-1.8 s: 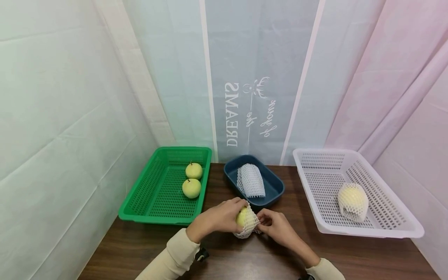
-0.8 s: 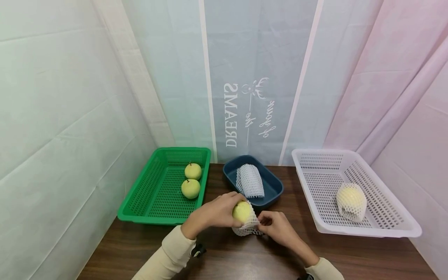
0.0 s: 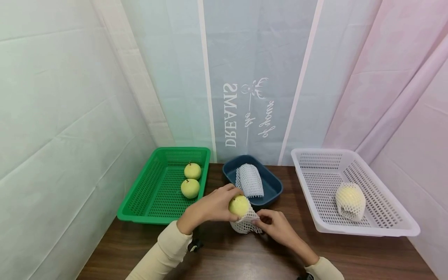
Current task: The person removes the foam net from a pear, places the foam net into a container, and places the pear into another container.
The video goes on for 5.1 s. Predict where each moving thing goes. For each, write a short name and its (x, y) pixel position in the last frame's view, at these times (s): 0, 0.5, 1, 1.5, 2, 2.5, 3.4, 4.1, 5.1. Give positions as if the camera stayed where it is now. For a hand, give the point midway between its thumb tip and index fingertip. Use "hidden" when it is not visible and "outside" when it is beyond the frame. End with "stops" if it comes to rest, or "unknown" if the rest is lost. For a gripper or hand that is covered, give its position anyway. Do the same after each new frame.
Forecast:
yellow pear: (239, 206) (238, 202) (235, 195) (230, 189) (224, 182) (218, 177) (207, 170) (198, 164) (185, 161)
white foam net: (247, 222) (247, 219) (249, 213) (250, 206) (251, 199) (253, 190) (253, 179) (253, 174) (253, 172)
left hand: (245, 210) (245, 205) (242, 198) (237, 190) (231, 184) (225, 178) (213, 169) (204, 163) (191, 161)
right hand: (256, 224) (257, 218) (259, 213) (263, 206) (265, 198) (266, 193) (267, 182) (266, 177) (266, 176)

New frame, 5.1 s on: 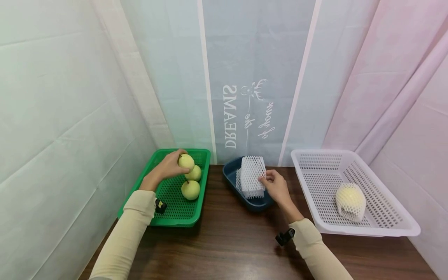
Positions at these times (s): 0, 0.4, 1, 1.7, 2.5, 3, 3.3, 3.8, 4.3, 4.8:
yellow pear: (186, 163) (182, 164) (177, 171) (177, 177) stops
left hand: (191, 162) (187, 164) (182, 168) (180, 176) (179, 178) (178, 178) (178, 176) (179, 172) (184, 164) (198, 160)
right hand: (266, 177) (266, 178) (266, 181) (262, 187) (258, 192) (258, 191) (258, 189) (259, 185) (260, 181) (262, 178)

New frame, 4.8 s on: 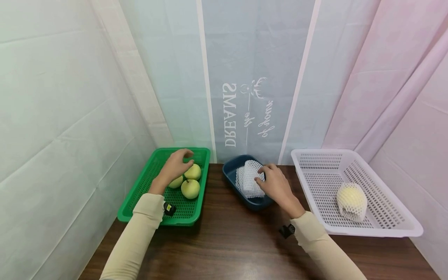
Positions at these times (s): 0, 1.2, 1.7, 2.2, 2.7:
left hand: (197, 159) (224, 160) (237, 164) (252, 170) (267, 179)
right hand: (261, 177) (274, 171) (281, 169) (290, 167) (300, 165)

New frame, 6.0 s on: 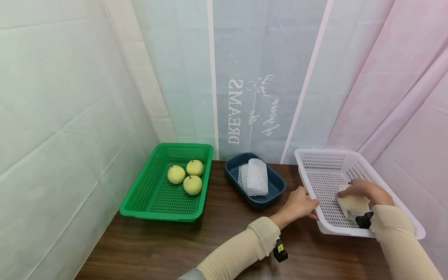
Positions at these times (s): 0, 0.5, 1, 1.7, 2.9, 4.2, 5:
yellow pear wrapped in foam net: (354, 202) (352, 200) (351, 199) (350, 197) (347, 192) (335, 176) (318, 171)
left hand: (325, 203) (326, 202) (326, 202) (326, 202) (326, 203) (316, 190) (309, 178)
right hand: (350, 196) (350, 201) (348, 199) (348, 195) (345, 188) (337, 174) (319, 168)

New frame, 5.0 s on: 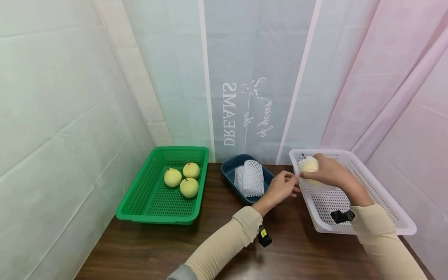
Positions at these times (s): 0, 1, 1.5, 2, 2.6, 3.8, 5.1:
yellow pear wrapped in foam net: (311, 170) (292, 169) (287, 167) (282, 168) (274, 172) (263, 184) (251, 208)
left hand: (303, 177) (289, 168) (285, 166) (278, 167) (269, 169) (259, 181) (249, 209)
right hand: (313, 167) (293, 166) (289, 165) (283, 166) (275, 169) (267, 182) (254, 208)

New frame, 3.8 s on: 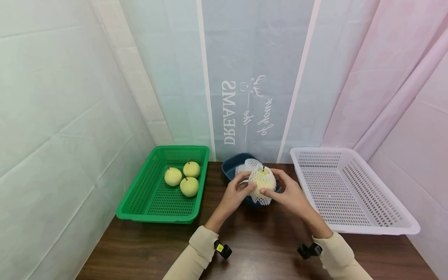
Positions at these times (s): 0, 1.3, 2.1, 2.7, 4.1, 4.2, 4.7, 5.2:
yellow pear wrapped in foam net: (262, 183) (251, 207) (246, 214) stops
left hand: (259, 180) (249, 208) (246, 217) (245, 220) (251, 214) (249, 215) (250, 220) (251, 220)
right hand: (267, 181) (254, 208) (250, 216) (250, 219) (249, 219) (249, 219) (251, 222) (257, 221)

